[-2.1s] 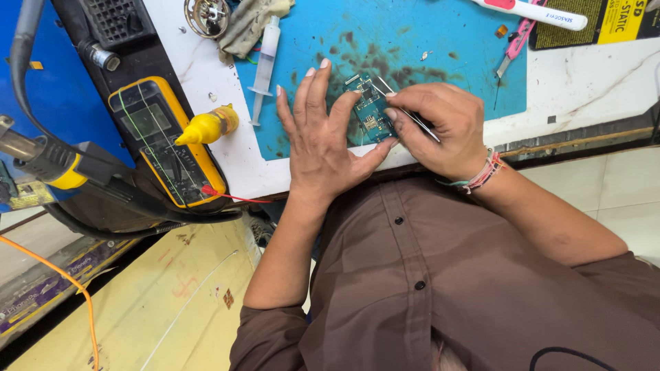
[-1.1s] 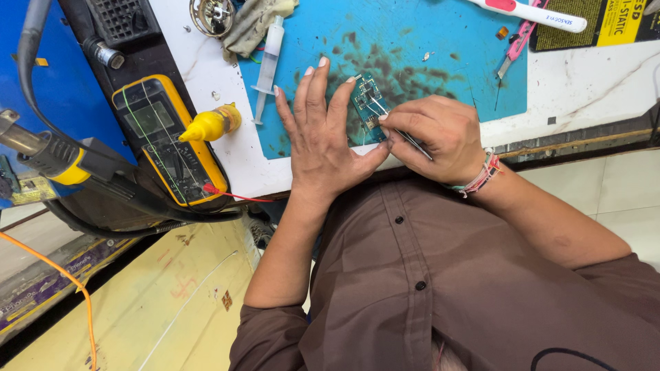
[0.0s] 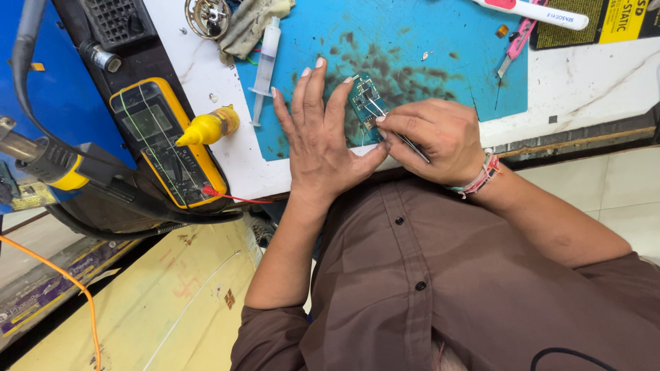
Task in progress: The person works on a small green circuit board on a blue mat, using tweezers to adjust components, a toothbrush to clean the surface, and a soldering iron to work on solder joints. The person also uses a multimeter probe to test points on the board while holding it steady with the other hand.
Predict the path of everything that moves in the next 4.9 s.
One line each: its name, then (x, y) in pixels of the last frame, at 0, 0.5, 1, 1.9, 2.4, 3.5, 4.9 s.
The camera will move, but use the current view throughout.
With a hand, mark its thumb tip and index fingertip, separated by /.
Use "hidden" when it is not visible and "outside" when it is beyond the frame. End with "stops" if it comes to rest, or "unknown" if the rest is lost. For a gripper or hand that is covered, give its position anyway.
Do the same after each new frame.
right hand: (384, 134)/(381, 120) (385, 135)/(382, 121) (392, 124)/(397, 98) (389, 127)/(386, 113) stops

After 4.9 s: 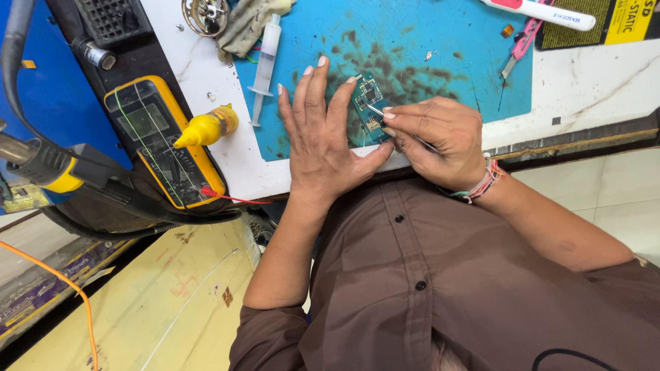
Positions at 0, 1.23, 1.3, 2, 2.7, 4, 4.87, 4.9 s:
small green circuit board: (373, 108) (373, 107) (373, 105) (371, 68) (387, 73) stops
curved metal tweezers: (404, 128) (416, 121) (421, 115) (425, 124) (432, 111) (423, 111) stops
left hand: (390, 141)/(351, 79) (391, 139)/(346, 77) (391, 136)/(343, 74) (380, 120)/(338, 88) (359, 126)/(355, 88) (364, 120)/(369, 101) stops
right hand: (392, 130)/(387, 116) (400, 121)/(405, 106) (407, 115)/(414, 100) (408, 121)/(408, 105) (415, 106)/(417, 93) (409, 105)/(411, 96) stops

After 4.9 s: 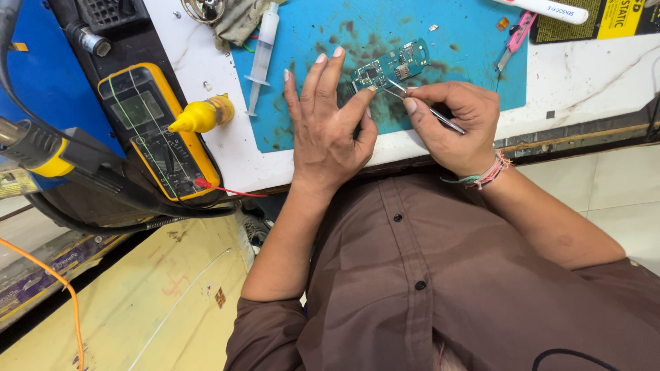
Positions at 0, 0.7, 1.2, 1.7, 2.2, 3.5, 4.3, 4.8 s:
small green circuit board: (391, 66) (391, 66) (391, 66) (389, 66) (377, 64) (363, 64) stops
left hand: (366, 113)/(371, 92) (366, 112)/(370, 92) (366, 113)/(370, 93) (364, 113)/(369, 92) (376, 106)/(357, 81) (386, 106)/(374, 98) stops
right hand: (411, 101)/(414, 94) (405, 109)/(409, 99) (405, 116)/(406, 102) (411, 110)/(411, 99) (398, 89)/(406, 62) (401, 106)/(409, 91) (397, 109)/(405, 92) (396, 110)/(403, 92)

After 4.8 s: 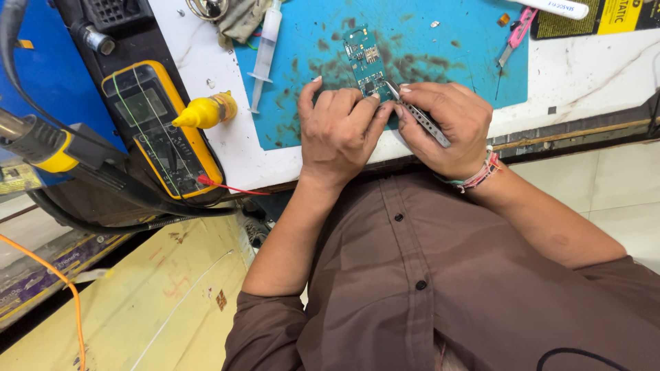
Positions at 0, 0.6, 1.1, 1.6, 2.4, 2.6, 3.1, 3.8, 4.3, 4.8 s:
curved metal tweezers: (419, 114) (423, 115) (433, 113) (439, 99) (448, 96) (446, 96) (445, 96) (428, 97) (428, 98) (432, 101)
clear plastic syringe: (265, 55) (265, 55) (265, 55) (281, 44) (348, 95) (348, 95) (340, 90) (312, 68) stops
left hand: (388, 106)/(377, 100) (389, 107)/(377, 101) (382, 105)/(377, 99) (295, 53)/(276, 25) (364, 96)/(364, 73) (364, 98)/(365, 72) (350, 91)/(347, 66) (387, 109)/(368, 81) (386, 106)/(369, 81) (387, 103)/(369, 78)
right hand: (401, 110)/(407, 92) (404, 107)/(409, 91) (416, 112)/(420, 103) (420, 98)/(426, 82) (436, 86)/(440, 77) (434, 87)/(438, 77) (433, 85)/(438, 78) (410, 89)/(415, 82) (410, 90)/(415, 84) (417, 93)/(419, 86)

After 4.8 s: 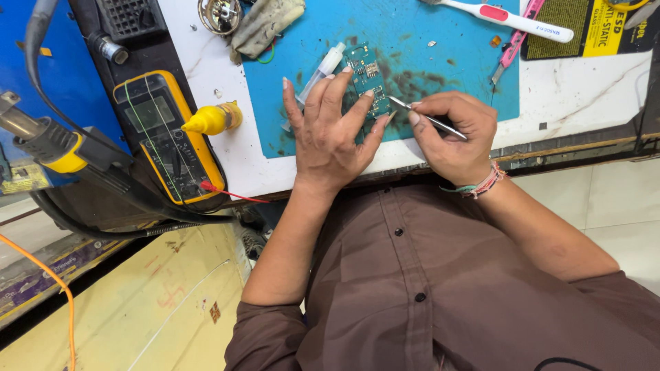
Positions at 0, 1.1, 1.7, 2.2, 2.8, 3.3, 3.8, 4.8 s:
curved metal tweezers: (428, 117) (407, 126) (407, 128) (407, 128) (433, 45) stops
left hand: (385, 119)/(369, 94) (383, 125)/(366, 96) (382, 125)/(366, 95) (383, 124)/(366, 93) (381, 122)/(364, 97) (380, 131)/(364, 108) (380, 128)/(367, 108) (384, 124)/(369, 99)
right hand: (414, 110)/(416, 103) (396, 126)/(401, 111) (397, 129)/(401, 113) (396, 128)/(400, 112) (452, 100)/(471, 66) unknown

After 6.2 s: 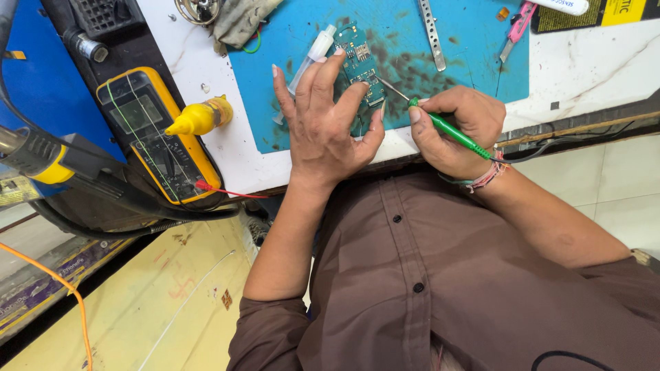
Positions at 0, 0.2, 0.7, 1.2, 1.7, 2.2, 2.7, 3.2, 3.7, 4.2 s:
right hand: (415, 108)/(429, 109) (415, 108)/(429, 110) (417, 111)/(430, 114) (416, 108)/(429, 103) (413, 100)/(429, 99) (409, 105)/(424, 102) (408, 112)/(423, 107) (403, 114)/(415, 107) stops

